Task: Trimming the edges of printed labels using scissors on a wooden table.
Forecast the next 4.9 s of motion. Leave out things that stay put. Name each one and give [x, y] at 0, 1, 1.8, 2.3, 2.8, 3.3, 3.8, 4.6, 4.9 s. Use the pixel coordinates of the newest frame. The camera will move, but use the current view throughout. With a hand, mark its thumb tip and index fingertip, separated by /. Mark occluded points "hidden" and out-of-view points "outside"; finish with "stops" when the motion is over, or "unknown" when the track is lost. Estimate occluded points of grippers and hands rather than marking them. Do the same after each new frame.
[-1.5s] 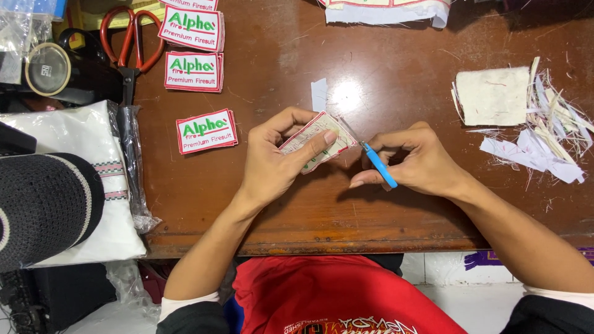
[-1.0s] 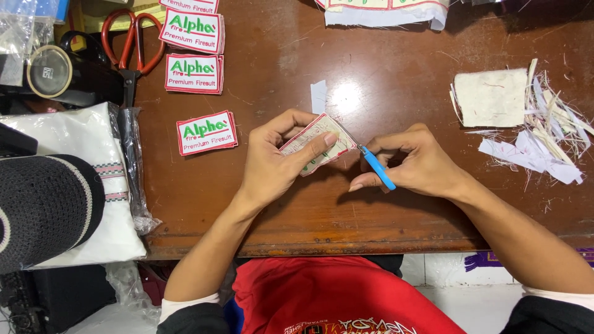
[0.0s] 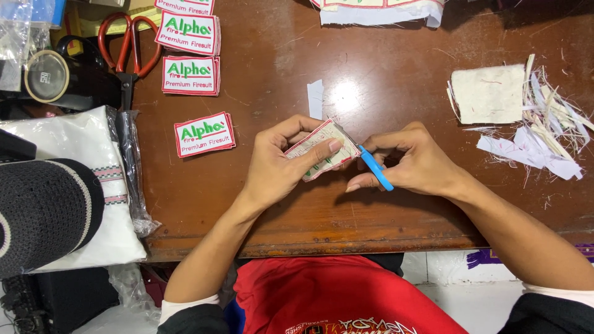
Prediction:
small blue-handled scissors: [362, 151] [366, 151] [377, 138] [382, 128] [364, 148] [370, 139] [362, 152] stops
red-bordered Alpha fabric label: [322, 148] [305, 140] [302, 136] [348, 145] [345, 153] [350, 158] [341, 151] [340, 145] [339, 143]
left hand: [337, 144]/[334, 130] [317, 132]/[311, 117] [316, 127]/[312, 115] [336, 141]/[330, 121] [343, 143]/[344, 130] [323, 125]/[327, 127] [331, 136]/[336, 124] [337, 139]/[339, 127] [339, 137]/[340, 131]
right hand: [351, 186]/[358, 170] [357, 188]/[364, 170] [358, 173]/[368, 163] [360, 150]/[364, 144] [355, 160]/[362, 158] [363, 160]/[366, 158] [357, 161]/[367, 153] [368, 156]/[362, 149] [366, 159]/[363, 150]

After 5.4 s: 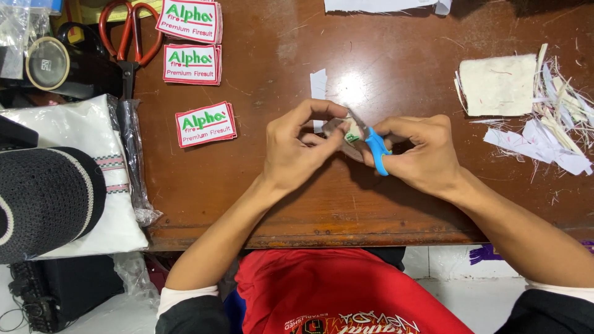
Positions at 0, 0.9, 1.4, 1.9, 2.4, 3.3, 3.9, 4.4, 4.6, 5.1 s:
small blue-handled scissors: [369, 137] [388, 120] [381, 119] [393, 112] [379, 150] [376, 151] [372, 149] [385, 139] [375, 151] [375, 153]
red-bordered Alpha fabric label: [347, 136] [365, 149] [367, 153] [362, 146] [350, 134] [343, 139] [341, 138] [343, 143] [339, 143] [330, 136]
left hand: [342, 130]/[344, 115] [356, 136]/[360, 133] [359, 134]/[357, 132] [351, 126]/[348, 125] [330, 123]/[324, 99] [331, 127]/[326, 104] [330, 126]/[326, 108] [334, 123]/[328, 101] [331, 124]/[325, 101] [330, 127]/[322, 108]
right hand: [356, 150]/[368, 144] [368, 140]/[367, 132] [364, 141]/[366, 131] [372, 145]/[378, 136] [373, 190]/[386, 186] [375, 193]/[378, 184] [368, 189]/[369, 177] [374, 180]/[375, 168] [372, 194]/[371, 180] [370, 194]/[369, 183]

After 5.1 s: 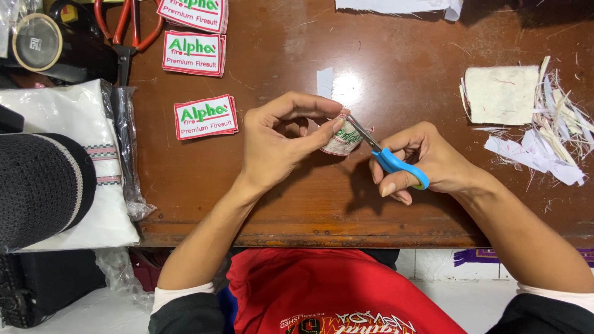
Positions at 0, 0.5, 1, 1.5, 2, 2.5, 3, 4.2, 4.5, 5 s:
small blue-handled scissors: [382, 154] [382, 152] [381, 151] [373, 149] [400, 129] [391, 132] [387, 131] [404, 132] [398, 135] [399, 121]
red-bordered Alpha fabric label: [341, 135] [335, 132] [335, 134] [343, 140] [348, 146] [361, 152] [358, 150] [345, 147] [338, 156] [365, 165]
left hand: [342, 126]/[335, 106] [340, 125]/[338, 110] [341, 124]/[340, 99] [341, 128]/[340, 100] [345, 128]/[346, 101] [355, 135]/[361, 119] [348, 119]/[351, 117] [347, 120]/[350, 107] [340, 128]/[346, 112] [350, 145]/[348, 125]
right hand: [377, 195]/[375, 185] [378, 193]/[378, 184] [380, 188]/[377, 183] [371, 187]/[365, 180] [385, 165]/[381, 156] [372, 154]/[377, 150] [369, 153]/[374, 153] [375, 158]/[384, 141] [386, 187]/[377, 141] [372, 159]/[374, 134]

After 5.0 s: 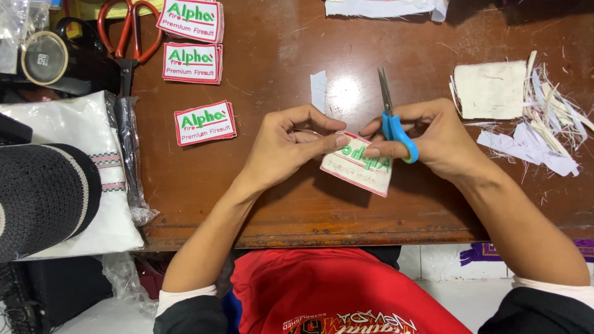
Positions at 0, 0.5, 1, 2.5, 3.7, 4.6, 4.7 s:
small blue-handled scissors: [390, 118] [389, 107] [384, 109] [374, 145] [374, 145] [381, 152] [376, 158]
red-bordered Alpha fabric label: [359, 162] [365, 160] [358, 159] [350, 128] [350, 140] [342, 131] [341, 132]
left hand: [343, 143]/[341, 124] [342, 127]/[343, 128] [336, 118]/[337, 122] [349, 126]/[349, 143] [346, 136]/[349, 129] [334, 126]/[337, 121] [332, 126]/[336, 120]
right hand: [366, 155]/[366, 132] [364, 144]/[362, 127] [360, 144]/[360, 127] [372, 127]/[378, 119] [369, 136]/[374, 126] [386, 205]/[391, 186] [376, 205]/[395, 190]

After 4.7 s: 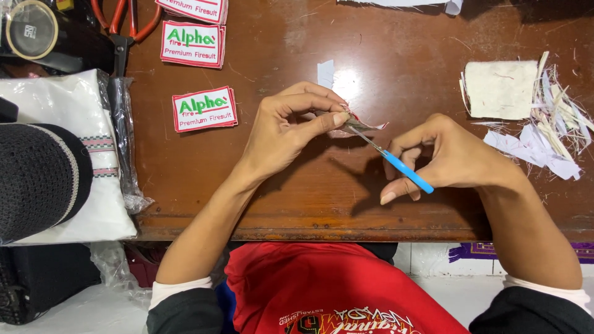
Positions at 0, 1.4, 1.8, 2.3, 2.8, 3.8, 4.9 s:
small blue-handled scissors: [386, 154] [381, 148] [376, 145] [386, 146] [378, 141] [428, 96] [384, 147]
red-bordered Alpha fabric label: [353, 125] [347, 136] [346, 135] [345, 127] [349, 129] [376, 109] [340, 124]
left hand: [345, 119]/[348, 113] [341, 122]/[341, 118] [337, 120]/[340, 113] [339, 114]/[341, 105] [342, 118]/[343, 108] [337, 111]/[338, 128] [344, 113]/[340, 100]
right hand: [384, 203]/[403, 188] [375, 190]/[384, 178] [368, 185]/[371, 171] [381, 191]/[387, 175] [371, 179]/[376, 169] [399, 120]/[409, 119] [385, 191]/[385, 176]

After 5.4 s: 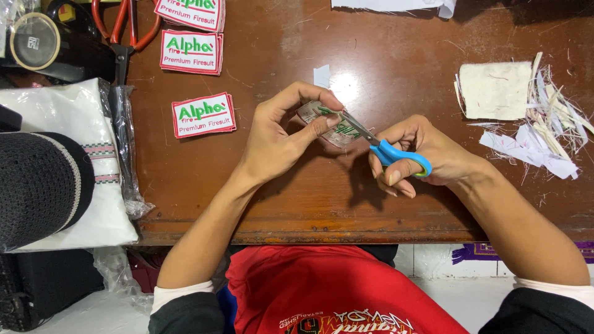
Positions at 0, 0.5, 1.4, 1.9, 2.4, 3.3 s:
left hand: [338, 121]/[335, 106] [336, 120]/[336, 108] [340, 121]/[338, 107] [340, 120]/[339, 101] [340, 118]/[337, 90] [339, 117]/[336, 91]

